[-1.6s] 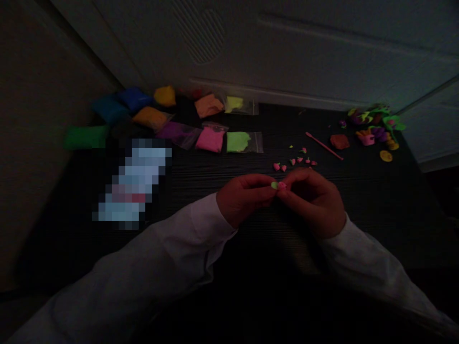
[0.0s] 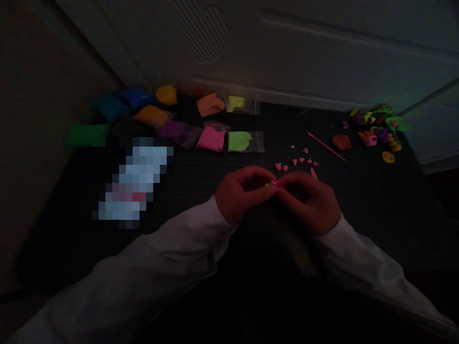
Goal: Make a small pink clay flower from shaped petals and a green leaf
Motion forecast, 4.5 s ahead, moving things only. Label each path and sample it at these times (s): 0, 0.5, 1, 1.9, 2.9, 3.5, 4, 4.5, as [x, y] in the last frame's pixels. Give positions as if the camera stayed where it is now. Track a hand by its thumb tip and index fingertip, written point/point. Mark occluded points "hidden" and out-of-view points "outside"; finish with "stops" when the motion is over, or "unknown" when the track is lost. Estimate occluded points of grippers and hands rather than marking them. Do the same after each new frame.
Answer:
left hand: [278, 189]/[276, 182] [269, 176]/[269, 173] [272, 180]/[271, 176] [273, 182]/[272, 172] [277, 190]/[277, 176] [276, 190]/[279, 172] [274, 197]/[281, 171] [270, 195]/[280, 170]
right hand: [276, 193]/[275, 186] [281, 193]/[280, 185] [279, 195]/[275, 184] [279, 195]/[273, 185] [278, 195]/[280, 189] [282, 191]/[284, 182] [275, 197]/[277, 175] [274, 196]/[273, 178]

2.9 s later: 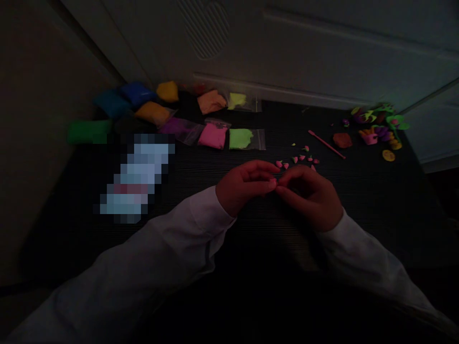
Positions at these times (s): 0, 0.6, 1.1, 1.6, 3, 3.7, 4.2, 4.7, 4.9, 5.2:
left hand: [278, 186]/[278, 172] [277, 187]/[280, 169] [275, 193]/[282, 168] [270, 191]/[281, 167] [279, 189]/[279, 165] [278, 187]/[280, 166] [277, 189]/[280, 167] [275, 186]/[277, 167] [276, 185]/[277, 175] [277, 183]/[280, 183]
right hand: [278, 191]/[280, 185] [283, 187]/[285, 179] [276, 194]/[277, 172] [274, 193]/[274, 175] [277, 193]/[280, 168] [288, 182]/[285, 181] [278, 192]/[277, 183] [283, 190]/[282, 180] stops

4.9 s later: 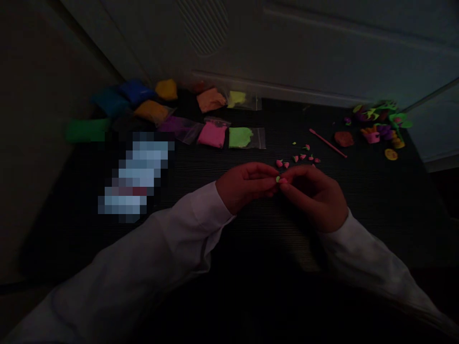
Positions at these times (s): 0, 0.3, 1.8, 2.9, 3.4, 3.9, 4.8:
pink clay flower with green leaf: [281, 180] [281, 181] [279, 181] [279, 182] [285, 178] [344, 148] [288, 174]
left hand: [276, 184]/[277, 174] [277, 183]/[280, 182] [276, 181]/[276, 179] [277, 183]/[277, 180] [275, 179]/[278, 176] [272, 174]/[276, 174] [277, 183]/[278, 175]
right hand: [282, 189]/[282, 180] [282, 190]/[282, 181] [287, 187]/[284, 182] [284, 191]/[283, 182] [289, 186]/[288, 179] [344, 152]/[348, 150] [290, 182]/[288, 176]

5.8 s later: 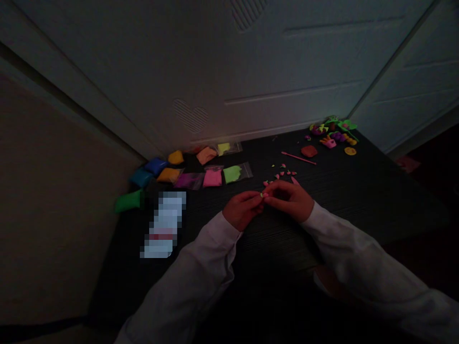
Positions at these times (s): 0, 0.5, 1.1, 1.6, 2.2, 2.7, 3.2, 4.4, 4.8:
pink clay flower with green leaf: [264, 195] [264, 193] [264, 193] [264, 194] [260, 190] [249, 182] [252, 186] [250, 183] [259, 194]
pink clay bud with green leaf: [265, 183] [265, 183] [265, 183] [265, 183] [265, 183] [265, 183] [262, 184] [261, 196] [268, 186]
left hand: [264, 198]/[264, 196] [263, 198]/[261, 193] [262, 197]/[261, 192] [263, 197]/[261, 194] [258, 193]/[257, 191] [248, 187]/[249, 184] [250, 189]/[250, 186] [248, 187]/[248, 184] [257, 196]/[256, 193]
right hand: [266, 201]/[263, 196] [266, 199]/[264, 194] [266, 198]/[265, 194] [266, 199]/[264, 194] [272, 194]/[268, 184] [266, 190]/[268, 183] [265, 186]/[263, 183] [264, 196]/[266, 195] [269, 192]/[269, 187]

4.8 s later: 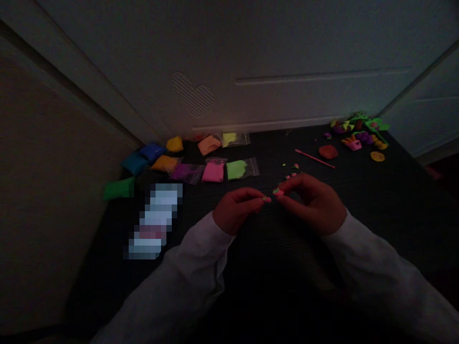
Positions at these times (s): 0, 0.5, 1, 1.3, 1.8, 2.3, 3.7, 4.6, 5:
pink clay flower with green leaf: [267, 200] [274, 210] [273, 209] [271, 206] [271, 207] [272, 208] [269, 209] stops
pink clay bud with green leaf: [278, 192] [276, 201] [275, 200] [274, 198] [273, 198] [271, 201] [269, 201] stops
left hand: [263, 203]/[263, 197] [268, 213]/[273, 207] [268, 209]/[269, 204] [267, 206]/[268, 201] [268, 206]/[267, 202] [267, 208]/[263, 199] [268, 205]/[264, 197] [267, 204]/[265, 197] [265, 202]/[262, 195]
right hand: [280, 200]/[280, 193] [283, 209]/[274, 199] [283, 209]/[274, 200] [282, 205]/[274, 198] [281, 205]/[275, 198] [281, 207]/[271, 200] [280, 207]/[270, 201] [274, 217]/[267, 198] [293, 197]/[289, 175]

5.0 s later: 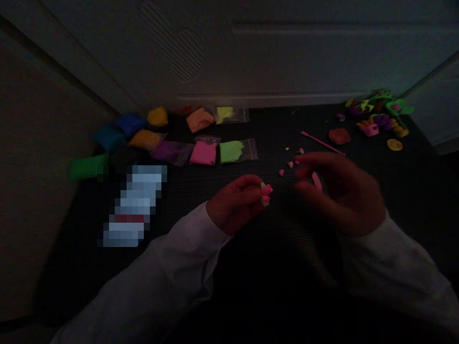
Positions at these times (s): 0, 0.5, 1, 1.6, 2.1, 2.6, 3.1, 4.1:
pink clay flower with green leaf: [265, 201] [261, 195] [261, 196] [260, 197] [260, 196] [261, 197] [259, 193] [258, 190]
pink clay bud with green leaf: [266, 189] [262, 184] [261, 184] [261, 185] [261, 185] [262, 185] [260, 182] [259, 179]
small pink clay bud: [281, 172] [282, 172] [282, 171] [281, 169] [279, 171] [278, 170] [271, 179] [270, 180]
left hand: [264, 192]/[261, 183] [260, 188]/[256, 179] [259, 187]/[256, 178] [259, 189]/[257, 180] [259, 188]/[256, 178] [259, 189]/[257, 179] [257, 186]/[254, 177] [255, 184]/[253, 174]
right hand: [299, 188]/[297, 160] [282, 180]/[286, 172] [286, 174]/[284, 171] [283, 172]/[285, 169] [281, 173]/[280, 170] [280, 172]/[278, 169] [285, 175]/[278, 170] [273, 184]/[266, 179]

